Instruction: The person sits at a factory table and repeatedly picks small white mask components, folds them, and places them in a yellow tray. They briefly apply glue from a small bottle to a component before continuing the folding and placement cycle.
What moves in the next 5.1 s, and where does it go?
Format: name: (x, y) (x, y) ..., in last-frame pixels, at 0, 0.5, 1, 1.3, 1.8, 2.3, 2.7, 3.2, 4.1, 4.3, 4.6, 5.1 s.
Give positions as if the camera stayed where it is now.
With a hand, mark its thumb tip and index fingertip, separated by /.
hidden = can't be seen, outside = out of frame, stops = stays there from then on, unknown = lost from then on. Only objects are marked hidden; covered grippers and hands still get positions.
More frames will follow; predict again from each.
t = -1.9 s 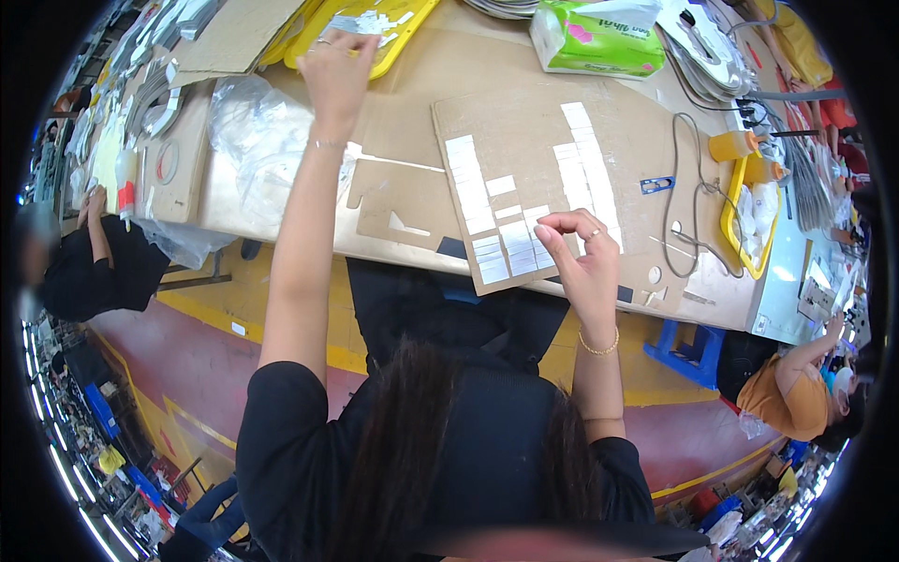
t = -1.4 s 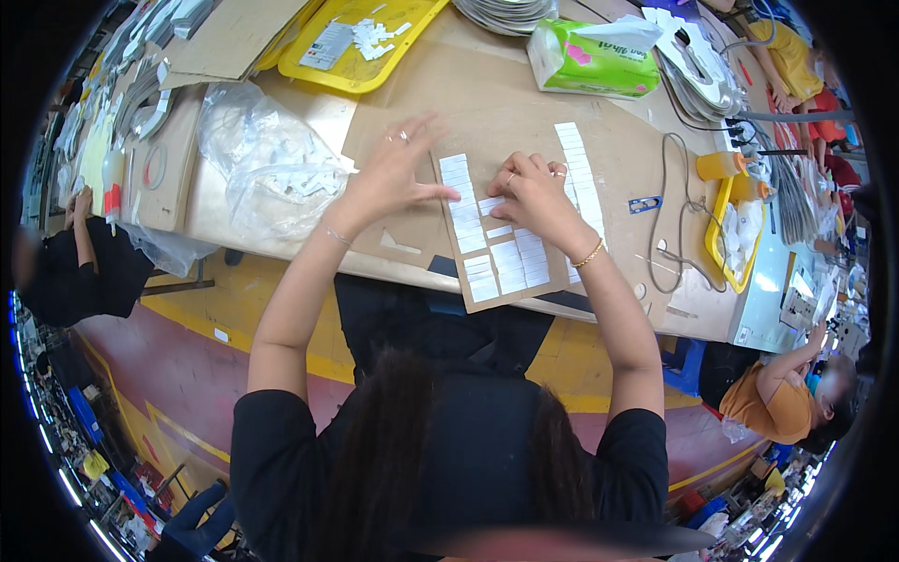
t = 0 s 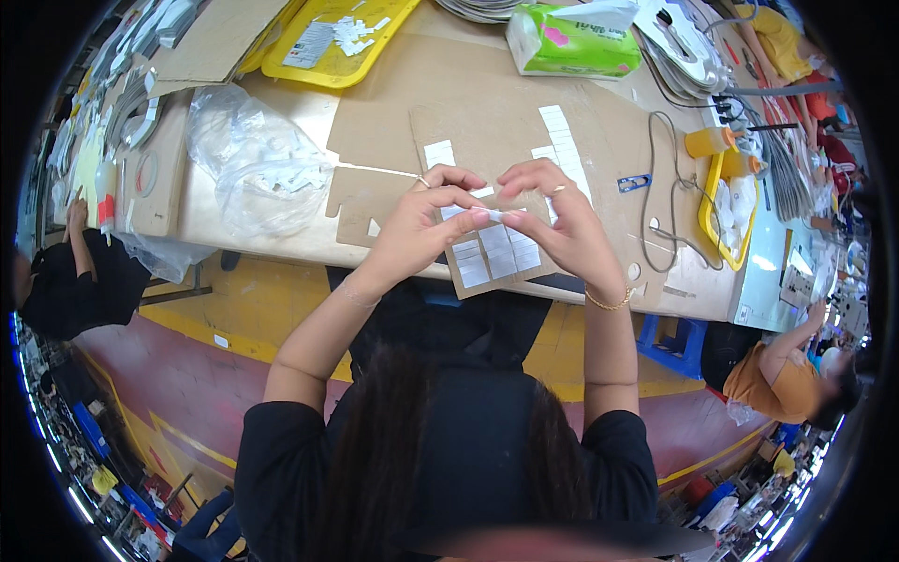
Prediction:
small white strip: (494, 215) (510, 274) (503, 318) (503, 343) (512, 367) (519, 366) (515, 342) (508, 308) hidden hidden hidden hidden
left hand: (485, 221)/(484, 212) (498, 282)/(494, 268) (491, 323)/(494, 312) (490, 347)/(492, 336) (496, 367)/(500, 357) (500, 365)/(505, 358) (499, 348)/(499, 337) (500, 317)/(496, 307) (342, 42)/(336, 39) (359, 51)/(352, 38) (411, 154)/(423, 133) (409, 162)/(424, 139)
right hand: (511, 214)/(516, 209) (528, 286)/(524, 274) (502, 339)/(516, 313) (498, 364)/(523, 338) (503, 378)/(528, 360) (508, 378)/(532, 360) (516, 352)/(528, 330) (518, 309)/(521, 307) (513, 216)/(513, 210) (492, 204)/(488, 193) (485, 203)/(485, 192) (484, 197)/(488, 189)

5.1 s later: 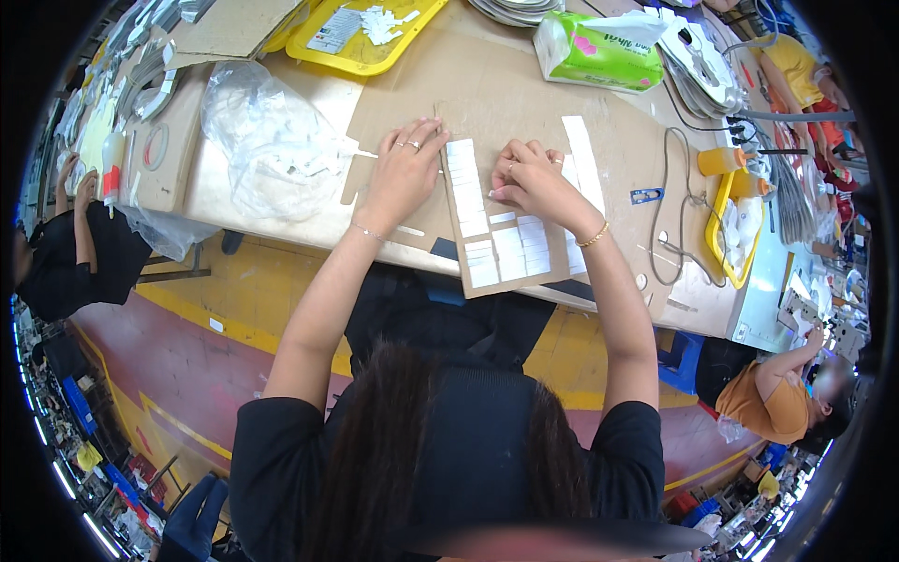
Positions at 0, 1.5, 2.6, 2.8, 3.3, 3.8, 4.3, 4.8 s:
small white strip: (496, 194) (562, 279) (564, 324) (566, 325) (569, 315) (561, 281) (469, 113) hidden
left hand: (428, 156)/(445, 135) (514, 277)/(509, 268) (510, 338)/(510, 325) (511, 343)/(510, 325) (508, 327)/(508, 316) (507, 284)/(501, 284) (432, 123)/(424, 122) (413, 94)/(405, 88)
right hand: (500, 197)/(505, 190) (527, 301)/(528, 279) (508, 349)/(537, 336) (508, 352)/(536, 337) (511, 356)/(537, 331) (519, 312)/(523, 301) (523, 249)/(528, 229) (502, 232)/(502, 221)

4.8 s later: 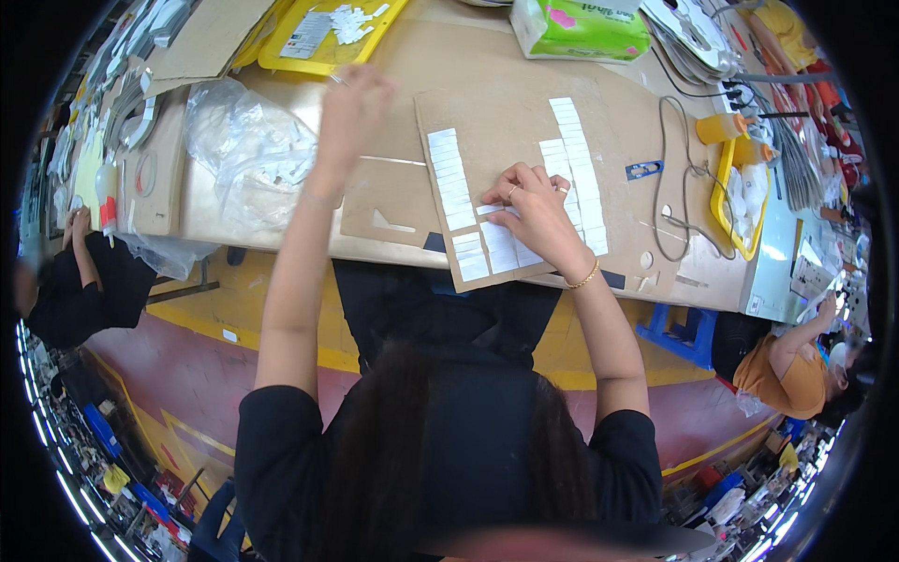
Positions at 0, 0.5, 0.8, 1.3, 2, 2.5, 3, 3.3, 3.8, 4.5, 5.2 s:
small white strip: (490, 209) (484, 211) (483, 206) (497, 233) (519, 303) (515, 352) (523, 367) (525, 366) (520, 315) (518, 295) (522, 289)
left hand: (389, 89)/(382, 83) (451, 207)/(452, 191) (478, 218)/(482, 196) (486, 235)/(486, 232) (497, 303)/(503, 292) (498, 345)/(509, 339) (500, 357)/(516, 353) (501, 359)/(517, 355) (498, 309)/(494, 306) (499, 290)/(490, 287) (499, 287)/(490, 279)
right hand: (497, 220)/(496, 209) (497, 216)/(501, 206) (496, 207)/(500, 200) (535, 215)/(527, 215) (514, 321)/(522, 294) (510, 363)/(536, 343) (511, 376)/(537, 359) (511, 373)/(537, 359) (523, 336)/(526, 304) (525, 283)/(520, 284) (523, 265)/(516, 278)

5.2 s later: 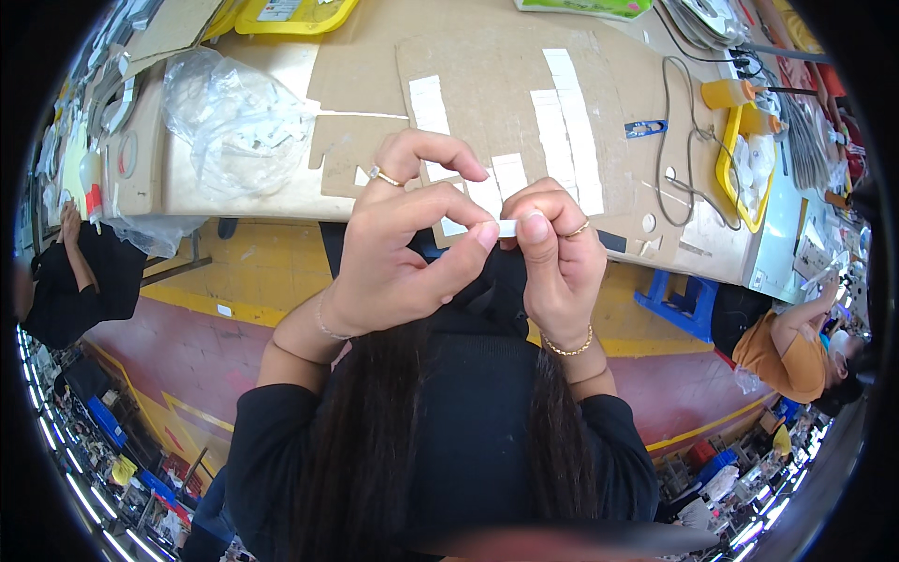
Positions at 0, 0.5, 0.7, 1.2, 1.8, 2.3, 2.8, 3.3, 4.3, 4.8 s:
small white strip: (506, 159) (506, 159) (506, 159) (506, 159) (501, 153) (491, 136) (502, 161) (516, 223) (527, 279) (533, 254)
brown cardboard sheet: (497, 131) (497, 131) (497, 131) (497, 131) (497, 131) (493, 105) stops
left hand: (486, 234)/(475, 225) outside outside (346, 25)/outside (456, 159)/(468, 125) (474, 130)/(490, 110) (490, 165)/(490, 167) (487, 225)/(485, 216) (494, 298)/(500, 286) (488, 259)/(481, 251)
right hand: (513, 211)/(506, 226) (562, 184)/(560, 163) (562, 186)/(561, 177) (533, 176)/(533, 164) (515, 163)/(520, 153) (507, 145)/(513, 141) (530, 163)/(524, 159) (512, 248)/(519, 223) (493, 311)/(523, 283) (499, 297)/(524, 249)

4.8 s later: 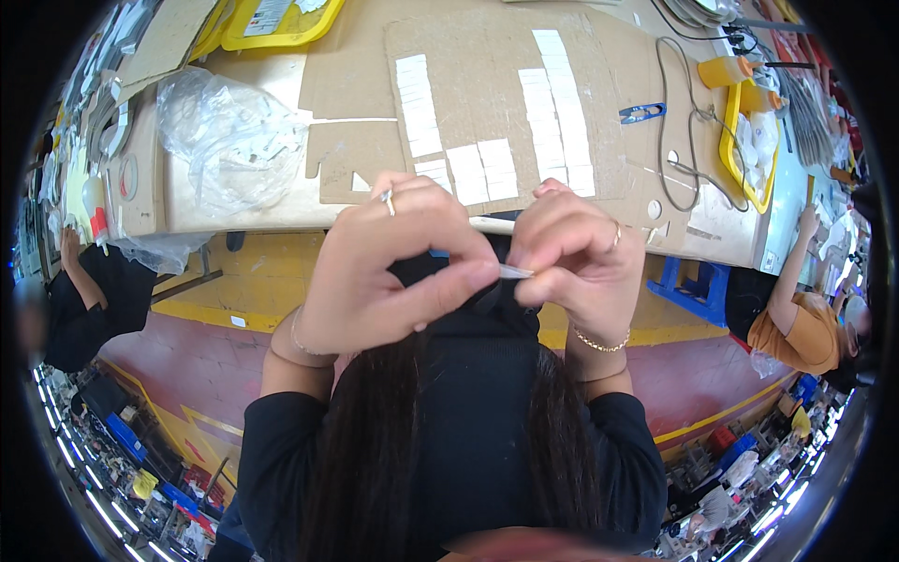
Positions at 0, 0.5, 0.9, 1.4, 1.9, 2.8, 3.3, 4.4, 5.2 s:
small white strip: (511, 271) (451, 126) hidden hidden hidden hidden hidden hidden hidden
small white strip: (493, 143) (493, 143) (493, 143) (480, 141) (479, 142) (469, 154) (461, 202) (459, 341) (395, 506)
left hand: (483, 269)/(474, 260) (411, 118)/(407, 117) outside (382, 55)/(385, 31) (478, 156)/(484, 132) (474, 168)/(469, 143) (476, 200)/(475, 199) (477, 324)/(472, 315) (471, 297)/(463, 292)
right hand: (497, 306)/(519, 256) (530, 186)/(534, 173) (508, 157)/(506, 146) (502, 154)/(508, 146) (501, 142)/(505, 134) (500, 149)/(502, 144) (525, 200)/(512, 194) (489, 328)/(513, 308) (518, 275)/(504, 265)

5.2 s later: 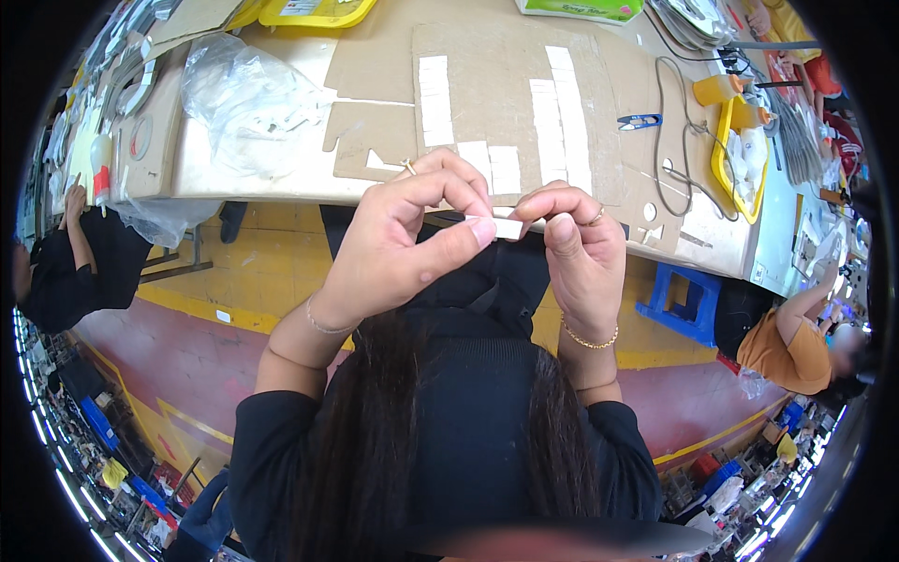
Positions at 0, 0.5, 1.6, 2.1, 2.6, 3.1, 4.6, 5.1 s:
small white strip: (500, 228) (415, 257) (450, 127) hidden hidden hidden hidden hidden
small white strip: (503, 150) (503, 150) (503, 150) (503, 150) (506, 158) hidden hidden (512, 123)
left hand: (492, 236)/(483, 234) (395, 247)/(392, 248) (433, 132)/(420, 132) outside (420, 149)/(409, 148) (504, 168)/(493, 164) (514, 162)/(506, 166) (492, 124)/(492, 130)
right hand: (536, 221)/(522, 215) (436, 273)/(441, 260) (527, 223)/(527, 218) (540, 188)/(543, 180) (514, 175)/(516, 158) (512, 173)/(517, 158) (507, 165)/(523, 139) (534, 127)/(524, 127)

